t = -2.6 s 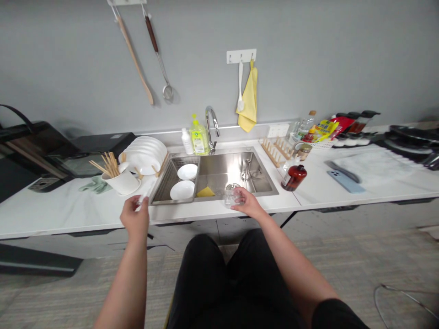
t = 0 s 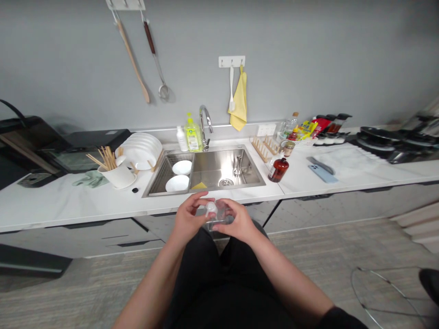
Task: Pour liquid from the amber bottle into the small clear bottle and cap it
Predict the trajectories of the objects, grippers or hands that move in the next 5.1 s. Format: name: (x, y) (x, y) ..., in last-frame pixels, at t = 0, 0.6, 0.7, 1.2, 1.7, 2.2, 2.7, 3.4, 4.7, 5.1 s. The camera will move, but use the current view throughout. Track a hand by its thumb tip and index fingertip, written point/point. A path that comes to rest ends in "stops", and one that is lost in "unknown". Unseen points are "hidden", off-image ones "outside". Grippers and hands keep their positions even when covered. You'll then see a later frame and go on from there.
small clear square bottle: (216, 213) (216, 217) (215, 216) (223, 196) (287, 185) hidden hidden (281, 158) (222, 209) (222, 208)
amber bottle: (279, 170) (279, 170) (279, 170) (279, 170) (279, 170) (279, 168) (268, 163) (265, 160) stops
white spray cap with tube: (211, 208) (212, 213) (210, 211) hidden hidden hidden hidden hidden (219, 206) (221, 203)
clear plastic wrapper: (209, 213) (211, 217) (209, 216) (163, 195) (114, 195) stops
left hand: (216, 214)/(208, 194) (219, 217)/(217, 205) (216, 217)/(215, 204) (165, 204)/(152, 193) (124, 199)/(103, 198) (175, 189)/(171, 181) (186, 187)/(185, 179) (186, 186)/(185, 180) (226, 213)/(224, 192) (226, 209)/(222, 189)
right hand: (212, 230)/(215, 203) (214, 233)/(213, 207) (213, 232)/(211, 207) (231, 200)/(233, 191) (281, 186)/(294, 180) (270, 175)/(289, 168) (261, 168)/(270, 164) (272, 164)/(286, 159) (219, 227)/(217, 200) (219, 222)/(221, 199)

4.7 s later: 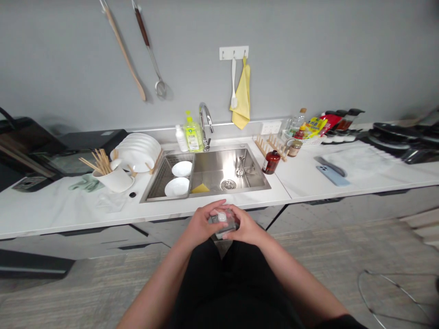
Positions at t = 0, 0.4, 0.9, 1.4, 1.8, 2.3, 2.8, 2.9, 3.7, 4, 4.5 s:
white spray cap with tube: (222, 217) (224, 213) (221, 214) (220, 217) (219, 218) (214, 209) (212, 205) (212, 204) (144, 214) (123, 212) (129, 206)
left hand: (229, 225)/(227, 200) (228, 221)/(224, 197) (221, 226)/(217, 196) (213, 224)/(213, 199) (216, 227)/(216, 202) (217, 216)/(209, 197) (215, 212)/(205, 192) (216, 212)/(204, 190) (149, 213)/(143, 211) (129, 208)/(124, 209) (135, 202)/(128, 203)
right hand: (221, 241)/(219, 209) (221, 234)/(223, 208) (218, 237)/(220, 211) (217, 241)/(220, 212) (216, 244)/(218, 214) (216, 242)/(219, 214) (217, 240)/(221, 214) (217, 239)/(222, 214) (216, 233)/(220, 209) (218, 228)/(222, 207) (220, 225)/(224, 204)

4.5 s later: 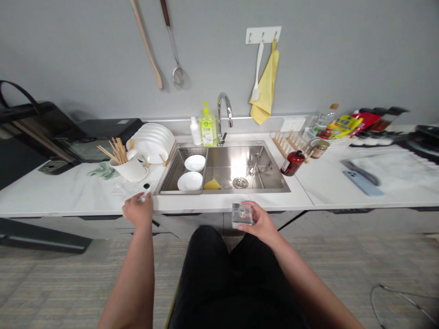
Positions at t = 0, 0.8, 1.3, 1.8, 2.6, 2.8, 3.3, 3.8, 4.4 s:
small clear square bottle: (242, 215) (242, 215) (240, 212) (241, 208) (219, 191) (217, 187) (217, 166) (222, 149) (221, 150)
amber bottle: (293, 163) (293, 163) (293, 163) (293, 163) (294, 162) (294, 163) (271, 161) (241, 157) (239, 158)
left hand: (149, 194)/(142, 194) (232, 228)/(226, 196) (245, 226)/(236, 203) (247, 222)/(238, 200) (224, 201)/(215, 185) (222, 198)/(213, 182) (221, 174)/(214, 160) (224, 155)/(219, 144) (223, 156)/(218, 147)
right hand: (237, 228)/(241, 205) (238, 231)/(240, 206) (238, 229)/(240, 203) (239, 223)/(239, 198) (285, 166)/(302, 154) (283, 167)/(298, 157) (263, 169)/(269, 156) (237, 164)/(237, 152) (236, 165)/(235, 154)

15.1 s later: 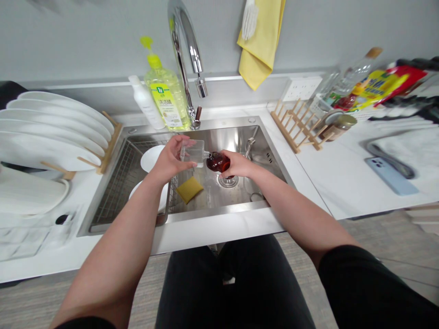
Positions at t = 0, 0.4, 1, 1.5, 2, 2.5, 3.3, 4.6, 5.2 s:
small clear square bottle: (193, 153) (193, 153) (193, 152) (193, 151) (193, 151) (193, 150) (194, 148) (200, 143) (204, 141)
left hand: (199, 166)/(189, 140) (198, 166)/(190, 140) (198, 165)/(190, 136) (197, 165)/(189, 134) (198, 165)/(189, 133) (197, 165)/(189, 132) (199, 162)/(190, 129) (203, 157)/(196, 119) (208, 154)/(202, 115)
right hand: (221, 177)/(217, 162) (221, 177)/(217, 162) (220, 178)/(216, 162) (219, 178)/(215, 162) (218, 179)/(214, 162) (217, 179)/(212, 159) (217, 179)/(212, 160) (213, 179)/(210, 155) (212, 177)/(209, 152)

